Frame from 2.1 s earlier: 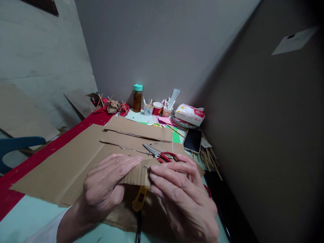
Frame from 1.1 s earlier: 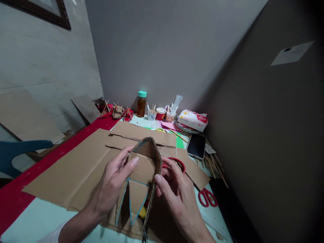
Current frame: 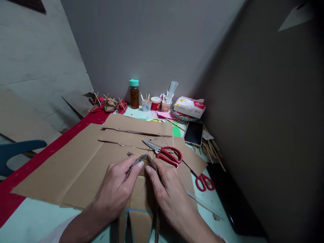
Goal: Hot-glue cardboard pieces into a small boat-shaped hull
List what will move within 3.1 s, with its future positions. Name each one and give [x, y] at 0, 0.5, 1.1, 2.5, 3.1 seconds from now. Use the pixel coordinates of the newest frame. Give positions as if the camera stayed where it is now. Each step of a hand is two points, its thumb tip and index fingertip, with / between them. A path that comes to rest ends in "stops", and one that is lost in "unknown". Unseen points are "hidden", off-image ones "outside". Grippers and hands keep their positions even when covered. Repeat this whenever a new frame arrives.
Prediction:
cardboard boat hull: [140, 199] [139, 201] [141, 204] [139, 212] [139, 201]
left hand: [142, 162]/[144, 171] [144, 163]/[145, 173] [143, 159]/[147, 159] [141, 164]/[143, 166] [141, 163]/[143, 167]
right hand: [150, 167]/[143, 170] [149, 167]/[141, 171] [148, 169]/[145, 173] [145, 173]/[141, 177] [150, 166]/[144, 165]

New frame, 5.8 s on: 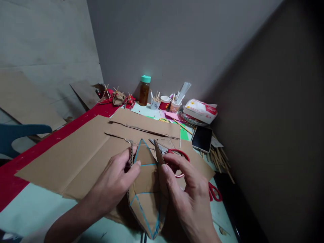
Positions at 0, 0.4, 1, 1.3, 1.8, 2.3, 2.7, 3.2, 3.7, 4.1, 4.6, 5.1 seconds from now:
cardboard boat hull: [147, 186] [146, 186] [148, 185] [147, 190] [148, 189] [146, 191] [146, 192] [145, 191] [144, 195] [147, 195] [147, 197] [148, 205]
left hand: [143, 161]/[142, 162] [147, 161]/[145, 155] unknown
right hand: [165, 166]/[161, 160] [163, 167]/[159, 163] [164, 167]/[159, 168] [166, 171]/[162, 169] [165, 173]/[158, 173] [163, 178]/[157, 176] [164, 178]/[156, 175] [162, 179]/[155, 174] [162, 181]/[153, 177] [162, 179]/[156, 172] [162, 177]/[153, 170] [159, 171]/[154, 171]

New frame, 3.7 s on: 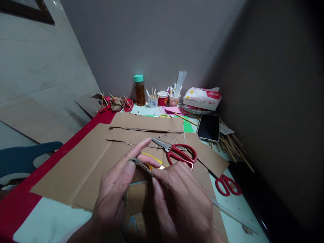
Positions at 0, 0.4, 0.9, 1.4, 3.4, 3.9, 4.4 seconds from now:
cardboard boat hull: [140, 199] [145, 198] [147, 201] [147, 209] hidden [127, 192] [136, 168]
left hand: [134, 155]/[146, 142] [136, 157]/[147, 147] [142, 162]/[154, 158] [139, 156]/[146, 165] unknown
right hand: [160, 181]/[149, 178] [160, 178]/[152, 172] [161, 176]/[151, 170] [156, 170]/[152, 172] [153, 178]/[146, 175] [148, 187]/[143, 168] [156, 178]/[156, 169]

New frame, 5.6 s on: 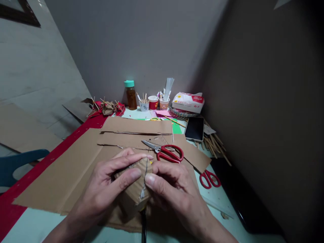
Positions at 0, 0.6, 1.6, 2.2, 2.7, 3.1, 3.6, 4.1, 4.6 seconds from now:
cardboard boat hull: [136, 186] [137, 187] [130, 173] [110, 159] [104, 158] [108, 162] [115, 170] [116, 170] [120, 168]
large red-handled scissors: [165, 151] [165, 151] [165, 151] [161, 153] [158, 149] [150, 169] [152, 170] [153, 167] [156, 169]
left hand: [141, 167]/[150, 155] [143, 166]/[154, 157] [118, 156]/[125, 143] [93, 143]/[101, 133] [90, 151]/[97, 137] [101, 160]/[111, 140] [107, 165]/[121, 144] [114, 169]/[122, 149] [115, 166]/[122, 147]
right hand: [143, 176]/[158, 197] [149, 166]/[156, 191] [169, 146]/[165, 149] [171, 158]/[165, 152] [163, 161]/[161, 137] [150, 183]/[147, 153] [152, 182]/[150, 152] [155, 182]/[150, 152] [161, 176]/[154, 155]

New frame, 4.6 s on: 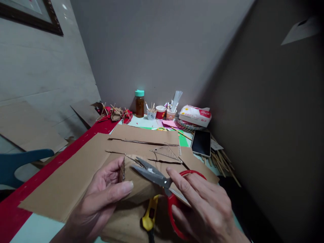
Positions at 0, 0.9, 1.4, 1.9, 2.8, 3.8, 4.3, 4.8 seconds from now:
cardboard boat hull: [138, 184] [130, 170] [122, 171] [124, 172] [122, 161] [124, 201] [146, 179] [136, 172]
large red-handled scissors: [171, 187] [180, 178] [189, 170] [175, 165] [194, 184] stops
left hand: [134, 181]/[138, 161] [120, 170]/[122, 151] [108, 151]/[109, 147] [108, 152]/[109, 144] [104, 149]/[102, 147] outside unknown
right hand: [176, 195]/[169, 172] [173, 186]/[175, 164] [195, 182]/[186, 171] [184, 166]/[176, 166] [179, 158]/[175, 157] [188, 240]/[169, 212] [153, 181]/[152, 160] [146, 168]/[150, 150]

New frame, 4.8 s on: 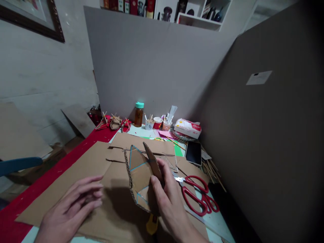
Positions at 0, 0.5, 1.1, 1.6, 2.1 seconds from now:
cardboard boat hull: [143, 179] [142, 196] [145, 202] [142, 202] [136, 205]
left hand: [101, 199]/[96, 191] [143, 169]/[141, 158] [149, 182]/[140, 167] [137, 181]/[136, 178] [140, 174]/[136, 169]
right hand: [152, 175]/[154, 160] [151, 194]/[154, 171] [153, 205]/[155, 180] [155, 204]/[153, 185] [181, 174]/[175, 176]

